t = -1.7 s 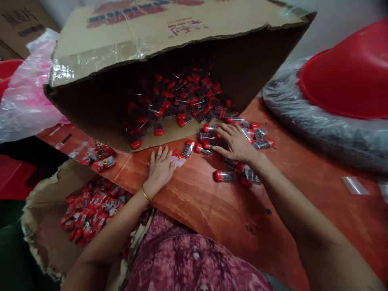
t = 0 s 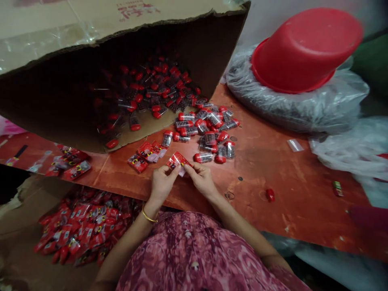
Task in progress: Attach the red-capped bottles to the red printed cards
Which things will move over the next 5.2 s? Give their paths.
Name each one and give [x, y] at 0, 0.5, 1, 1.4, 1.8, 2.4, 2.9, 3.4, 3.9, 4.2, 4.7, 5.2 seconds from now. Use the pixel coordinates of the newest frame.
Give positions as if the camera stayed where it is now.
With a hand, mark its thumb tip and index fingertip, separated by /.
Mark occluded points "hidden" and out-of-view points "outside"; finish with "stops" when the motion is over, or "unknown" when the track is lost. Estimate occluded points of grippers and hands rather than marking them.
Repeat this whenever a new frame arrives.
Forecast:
red-capped clear bottle: [203, 158] [203, 158] [205, 153] [201, 178] [196, 176] [188, 166] [180, 165] [142, 169] hidden hidden hidden hidden
red printed card: [178, 162] [178, 169] [177, 164] [182, 164] [183, 159] [175, 157] [171, 156] [139, 166] hidden hidden hidden hidden
red printed card: [138, 163] [138, 163] [138, 163] [138, 163] [138, 163] [138, 163] [138, 163] [138, 163] [138, 163] [132, 165] [124, 167] [123, 167]
red-capped clear bottle: [221, 154] [221, 154] [221, 154] [221, 154] [221, 154] [221, 154] [221, 154] [221, 154] [215, 155] [214, 155] stops
left hand: [181, 166]/[179, 172] [179, 166]/[177, 171] [178, 162]/[175, 167] [184, 163]/[184, 168] [188, 165]/[187, 165] [184, 160]/[186, 167] [181, 159]/[183, 163] [148, 170]/[155, 172] [141, 169]/[140, 167] [142, 159]/[135, 151] [128, 163]/[126, 156] [152, 153]/[153, 151]
right hand: [184, 166]/[183, 172] [196, 162]/[189, 166] [207, 158]/[204, 154] [201, 182]/[198, 183] [196, 178]/[191, 178] [188, 169]/[186, 171] [188, 171]/[187, 171] [201, 159]/[202, 162] [215, 159]/[214, 150] [214, 158]/[214, 150] stops

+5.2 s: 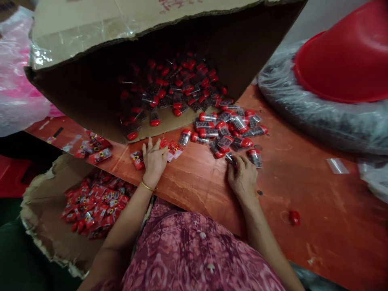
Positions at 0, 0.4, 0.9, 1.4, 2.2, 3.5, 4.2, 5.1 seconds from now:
red-capped clear bottle: [231, 158] [235, 161] [235, 161] [233, 166] [230, 172] [223, 176] [205, 170] [113, 157]
red printed card: hidden [191, 157] [199, 161] [203, 160] [209, 165] [209, 161] [198, 164] [113, 157]
left hand: [167, 150]/[168, 147] [186, 153]/[189, 148] [203, 161]/[202, 164] [210, 160]/[202, 163] [212, 162]/[206, 168] [219, 172]/[213, 169] [213, 169]/[212, 169] [170, 153]/[169, 148]
right hand: [230, 163]/[231, 155] [203, 164]/[198, 159] [205, 163]/[205, 174] [221, 157]/[220, 157] [228, 175]/[231, 175] [225, 178]/[223, 175] [209, 177]/[209, 178] [220, 161]/[219, 152]

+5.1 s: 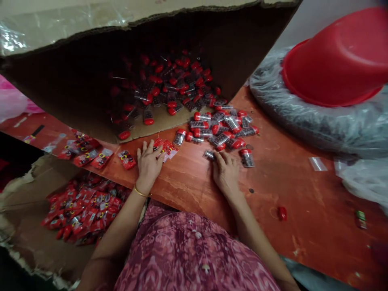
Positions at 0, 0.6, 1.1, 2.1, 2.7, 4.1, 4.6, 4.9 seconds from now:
red-capped clear bottle: [210, 155] [216, 158] [216, 158] [215, 168] [213, 175] [204, 166] [201, 162] [195, 163]
red printed card: [161, 147] [189, 153] [196, 165] [193, 163] [192, 163] [195, 151] [194, 154] [187, 156]
left hand: [165, 153]/[164, 148] [190, 160]/[190, 151] [196, 162]/[196, 164] [197, 160]/[190, 166] [193, 157]/[190, 164] [198, 159]/[197, 162] [202, 160]/[202, 165] [197, 160]/[197, 169]
right hand: [214, 160]/[213, 151] [195, 158]/[189, 164] [204, 161]/[200, 170] [214, 172]/[222, 171] [217, 182]/[211, 172] [205, 169]/[203, 168] [203, 167]/[200, 168] [196, 170]/[195, 169]

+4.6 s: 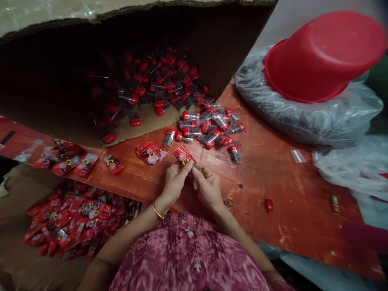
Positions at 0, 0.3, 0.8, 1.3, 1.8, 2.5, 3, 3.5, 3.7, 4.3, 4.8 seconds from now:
red-capped clear bottle: [190, 163] [184, 164] [99, 157] [102, 154] stops
red printed card: [183, 155] [176, 158] [95, 158] [98, 155] stops
red-capped clear bottle: [235, 154] [235, 154] [233, 154] [196, 162] [200, 163] [200, 163] [198, 163] [210, 163] [209, 165] [207, 165] [204, 183]
red printed card: hidden hidden hidden [149, 149] [165, 151] [173, 162] [169, 162] [172, 160] [172, 160] [178, 157] [189, 162]
left hand: [192, 161]/[192, 166] [186, 161]/[187, 170] [87, 156]/[109, 153] [153, 155]/[153, 151] [167, 156]/[167, 149] [175, 165]/[175, 172] [168, 160]/[165, 165] [173, 158]/[168, 162] [173, 159]/[169, 162] [178, 158]/[173, 161] [191, 162]/[187, 168]
right hand: [193, 168]/[190, 169] [185, 172]/[185, 170] [232, 157]/[235, 150] [193, 167]/[197, 156] [169, 161]/[168, 158] [179, 164]/[180, 176] [192, 167]/[197, 155] [217, 169]/[212, 163] [228, 169]/[222, 161] [208, 168]/[206, 161] [205, 186]/[200, 185]

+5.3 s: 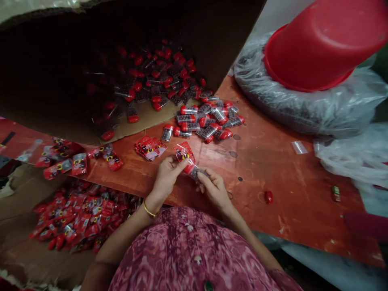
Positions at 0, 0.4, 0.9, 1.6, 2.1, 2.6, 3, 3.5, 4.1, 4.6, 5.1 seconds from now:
red-capped clear bottle: [196, 171] [192, 165] [188, 165] [184, 163] [183, 159] [181, 162] [173, 165] [117, 165] hidden hidden hidden
red printed card: [185, 154] [183, 153] [175, 152] [172, 151] [176, 147] [172, 155] [163, 156] [110, 166] hidden hidden hidden
red-capped clear bottle: hidden hidden hidden hidden hidden hidden hidden hidden [198, 143] [193, 153] [199, 151]
red printed card: hidden hidden hidden hidden hidden hidden hidden hidden hidden [148, 146] [170, 150]
left hand: [191, 159]/[187, 158] [191, 160]/[189, 164] [191, 160]/[192, 161] [185, 159]/[189, 161] [181, 158]/[185, 169] [182, 158]/[185, 160] [175, 158]/[180, 161] [113, 159]/[122, 160] [153, 154]/[152, 147] [150, 151]/[152, 147] [171, 154]/[170, 150]
right hand: [198, 172]/[193, 171] [200, 166]/[196, 167] [188, 168]/[188, 169] [186, 169]/[185, 168] [187, 163]/[186, 165] [183, 167]/[181, 167] [183, 171]/[180, 168] [185, 161]/[182, 165] [203, 149]/[198, 141] [189, 163]/[186, 160] [177, 150]/[178, 160]

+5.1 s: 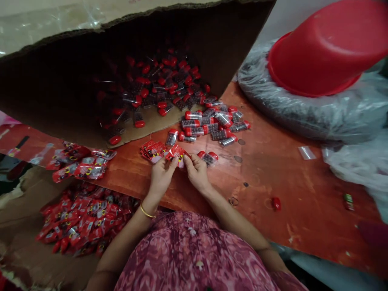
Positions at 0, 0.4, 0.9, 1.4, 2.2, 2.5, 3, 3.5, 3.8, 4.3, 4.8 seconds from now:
red-capped clear bottle: [205, 158] [205, 158] [210, 167] [204, 170] [206, 173] [202, 170] [198, 166] [193, 164] [193, 163] [183, 168] [158, 167]
red printed card: [176, 154] [181, 159] [184, 155] [182, 160] [185, 163] [185, 156] [189, 150] [182, 154] [186, 154] [174, 157] [153, 165]
left hand: [177, 158]/[176, 155] [182, 156]/[179, 158] [187, 153]/[183, 159] [188, 157]/[186, 161] [190, 161]/[189, 165] [197, 162]/[193, 163] [192, 156]/[193, 167] [193, 157]/[196, 165] [198, 160]/[198, 166] [189, 158]/[192, 161] [165, 159]/[170, 165]
right hand: [183, 155]/[183, 165] [192, 160]/[188, 156] [211, 167]/[211, 168] [205, 168]/[207, 169] [205, 171]/[208, 171] [203, 170]/[205, 170] [201, 168]/[198, 168] [196, 168]/[194, 168] [197, 168]/[193, 169] [191, 176]/[186, 173] [165, 172]/[171, 178]

